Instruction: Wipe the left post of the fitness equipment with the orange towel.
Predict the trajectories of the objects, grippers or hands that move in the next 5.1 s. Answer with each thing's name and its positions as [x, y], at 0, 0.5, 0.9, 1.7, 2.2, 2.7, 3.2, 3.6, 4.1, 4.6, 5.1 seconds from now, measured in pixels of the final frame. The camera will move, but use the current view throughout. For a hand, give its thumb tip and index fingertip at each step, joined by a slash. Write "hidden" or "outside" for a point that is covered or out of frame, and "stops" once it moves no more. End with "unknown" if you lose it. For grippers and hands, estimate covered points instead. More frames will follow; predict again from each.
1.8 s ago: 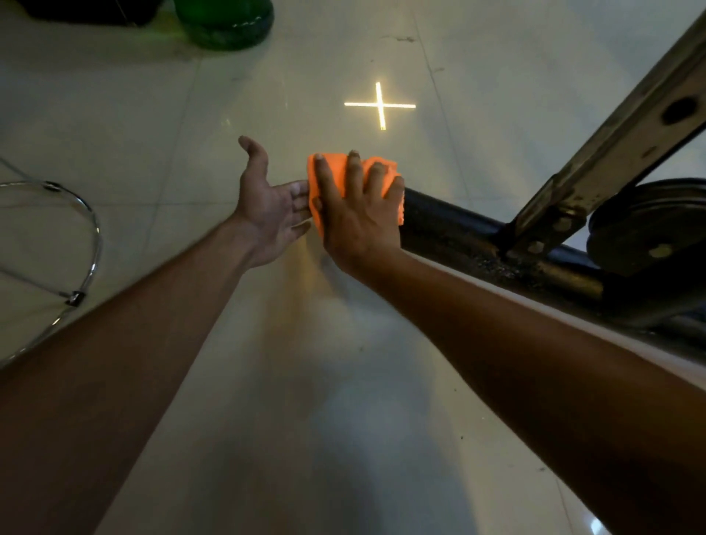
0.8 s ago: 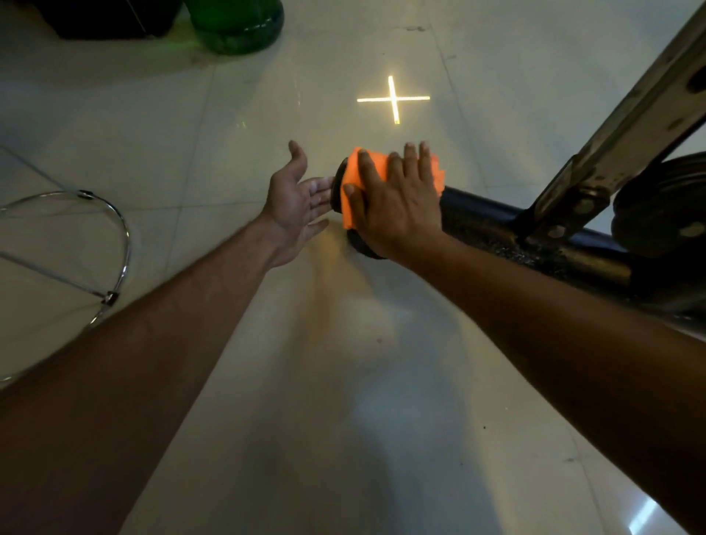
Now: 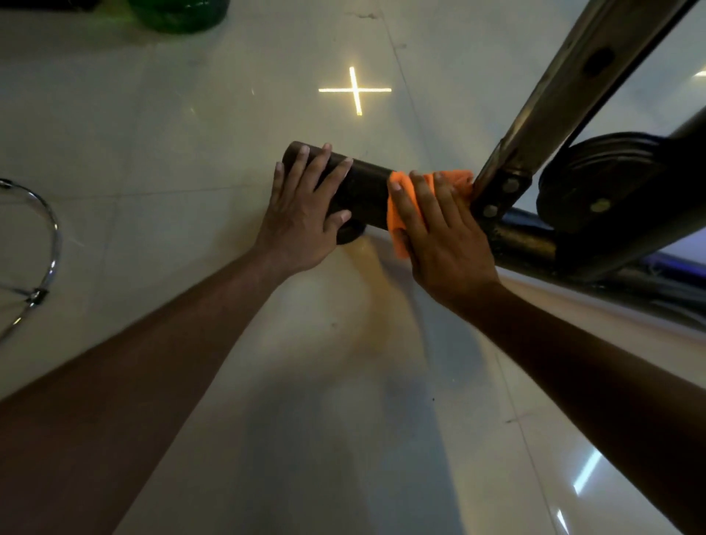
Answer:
orange towel: [426, 205] [427, 204] [456, 256] [701, 299] [684, 296] [678, 297] [705, 302] outside outside outside outside
left hand: [344, 210]/[342, 156] [352, 211]/[361, 156] [401, 260]/[408, 214] [644, 303]/[699, 256] [620, 271]/outside [596, 253]/[691, 228] [608, 281]/outside [634, 340]/[677, 305] outside outside outside
right hand: [410, 231]/[407, 175] [422, 239]/[407, 182] [449, 277]/[447, 230] [678, 292]/[701, 249] [632, 292]/[660, 247] [624, 300]/[661, 260] [662, 299]/[703, 254] outside outside outside outside

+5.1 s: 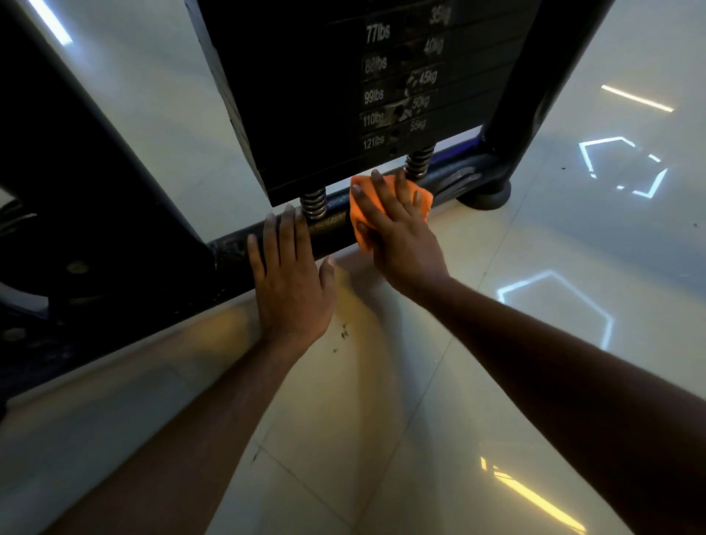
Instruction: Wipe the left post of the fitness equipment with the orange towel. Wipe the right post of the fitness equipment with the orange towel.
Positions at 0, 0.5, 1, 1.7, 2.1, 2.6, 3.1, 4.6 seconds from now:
orange towel: [388, 207] [452, 220] [472, 175] [465, 169] [483, 172] [471, 169] [467, 181] hidden
left hand: [328, 256]/[294, 210] [395, 260]/[395, 231] [413, 205]/[399, 163] [421, 199]/[398, 160] [416, 198]/[395, 163] [409, 201]/[397, 163] [405, 213]/[399, 168] unknown
right hand: [368, 229]/[361, 182] [449, 237]/[447, 189] [447, 189]/[457, 148] [448, 187]/[445, 147] [463, 184]/[463, 141] [444, 180]/[445, 144] [454, 200]/[453, 151] unknown

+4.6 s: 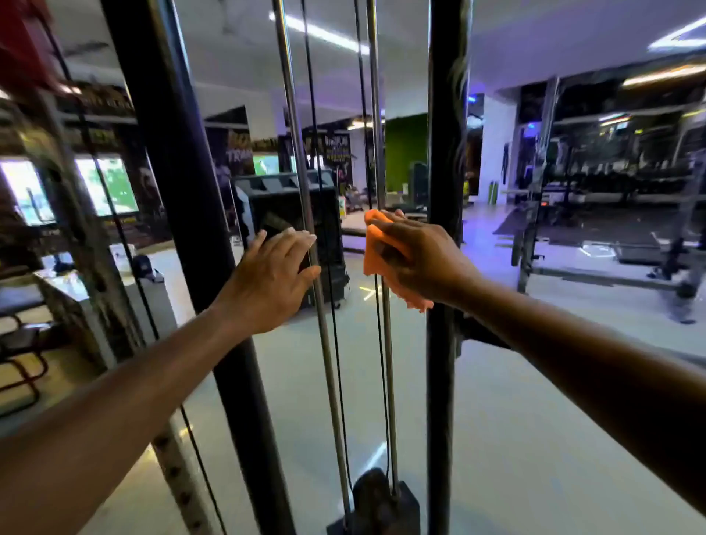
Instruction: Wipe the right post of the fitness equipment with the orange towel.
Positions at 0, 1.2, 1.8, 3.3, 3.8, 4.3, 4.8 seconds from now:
orange towel: [388, 254] outside outside outside outside outside outside
left hand: [315, 269]/[311, 237] outside outside outside outside outside outside
right hand: [384, 254]/[371, 215] outside outside outside outside outside outside

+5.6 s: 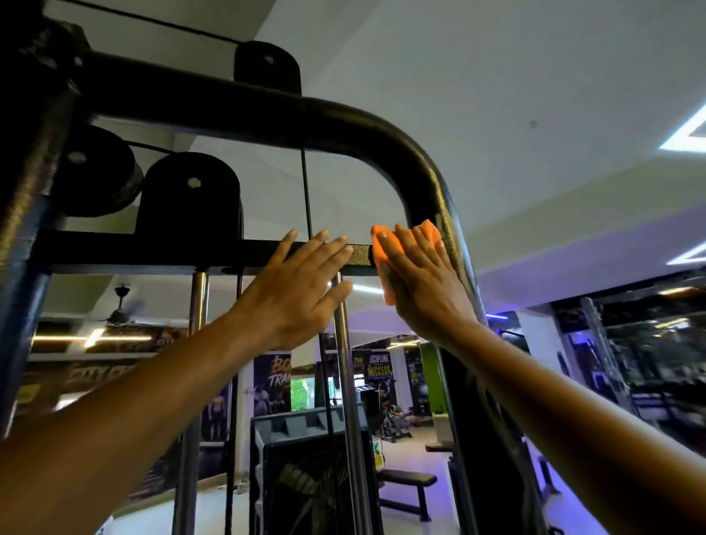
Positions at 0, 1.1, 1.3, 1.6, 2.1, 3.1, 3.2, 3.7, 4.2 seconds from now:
orange towel: [404, 257] [454, 223] [453, 226] [459, 227] [453, 227] [484, 325] [484, 334] [483, 348] [499, 393]
left hand: [349, 280]/[352, 238] [414, 149]/[409, 192] [409, 159]/[407, 194] [410, 163]/[412, 197] [394, 156]/[414, 199] [412, 264]/[421, 292] [416, 283]/[420, 298] [422, 272]/[426, 286] [449, 316]/[462, 320]
right hand: [388, 261]/[385, 223] [439, 238]/[451, 197] [439, 239]/[448, 199] [449, 232]/[449, 200] [442, 231]/[448, 197] [459, 352]/[472, 302] [463, 357]/[471, 308] [460, 376]/[465, 324] [481, 409]/[486, 358]

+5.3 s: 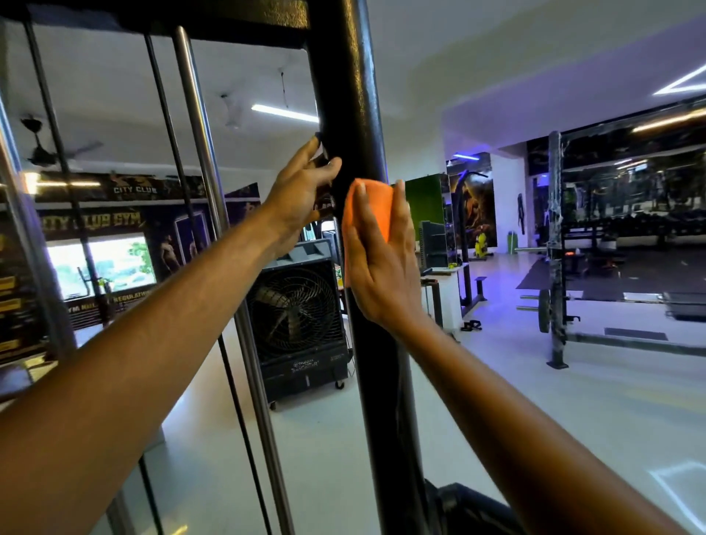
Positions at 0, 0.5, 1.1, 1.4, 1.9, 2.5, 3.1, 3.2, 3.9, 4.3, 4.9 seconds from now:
orange towel: [372, 217] [376, 278] [380, 286] [395, 405] [397, 408] [406, 451] [412, 488] [405, 452] [410, 486] outside outside
left hand: [340, 162]/[334, 135] [340, 203]/[330, 173] [353, 248]/[349, 222] [352, 280]/[347, 254] [359, 330]/[358, 306] [364, 372]/[360, 349] [373, 426]/[363, 401] [370, 430]/[362, 405] [373, 469]/[375, 445] [375, 478]/[379, 459] [391, 524]/[386, 503]
right hand: [350, 229]/[368, 183] [356, 294]/[371, 249] [358, 299]/[378, 257] [377, 414]/[392, 371] [377, 431]/[392, 388] [385, 472]/[410, 427] [391, 502]/[415, 459] [385, 466]/[415, 427] [390, 499]/[418, 465] outside/[434, 522] outside/[427, 525]

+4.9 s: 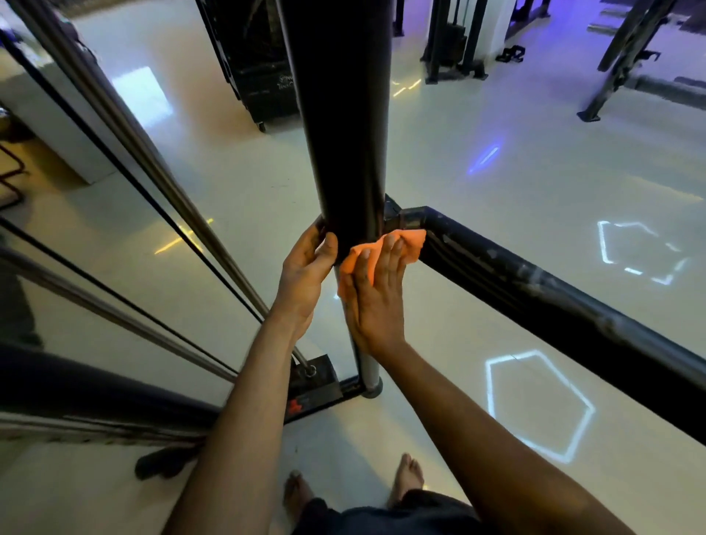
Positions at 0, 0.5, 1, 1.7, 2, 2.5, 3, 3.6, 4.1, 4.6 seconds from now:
orange towel: [378, 257] [379, 265] [375, 282] [370, 331] [368, 323] [367, 330] [369, 339] [370, 355] [371, 364] [371, 369]
left hand: [336, 234]/[337, 215] [340, 255]/[339, 239] [339, 272]/[338, 255] [346, 304]/[342, 282] [346, 311]/[344, 289] [346, 310]/[343, 289] [343, 321]/[345, 304] [350, 335]/[351, 318] [351, 337]/[351, 321] [352, 340]/[351, 324]
right hand: [346, 278]/[379, 240] [350, 284]/[377, 247] [348, 297]/[376, 268] [355, 336]/[371, 323] [355, 330]/[370, 313] [354, 334]/[372, 319] [357, 344]/[372, 330] [362, 358]/[375, 349] [362, 365]/[376, 357] [365, 370]/[381, 357]

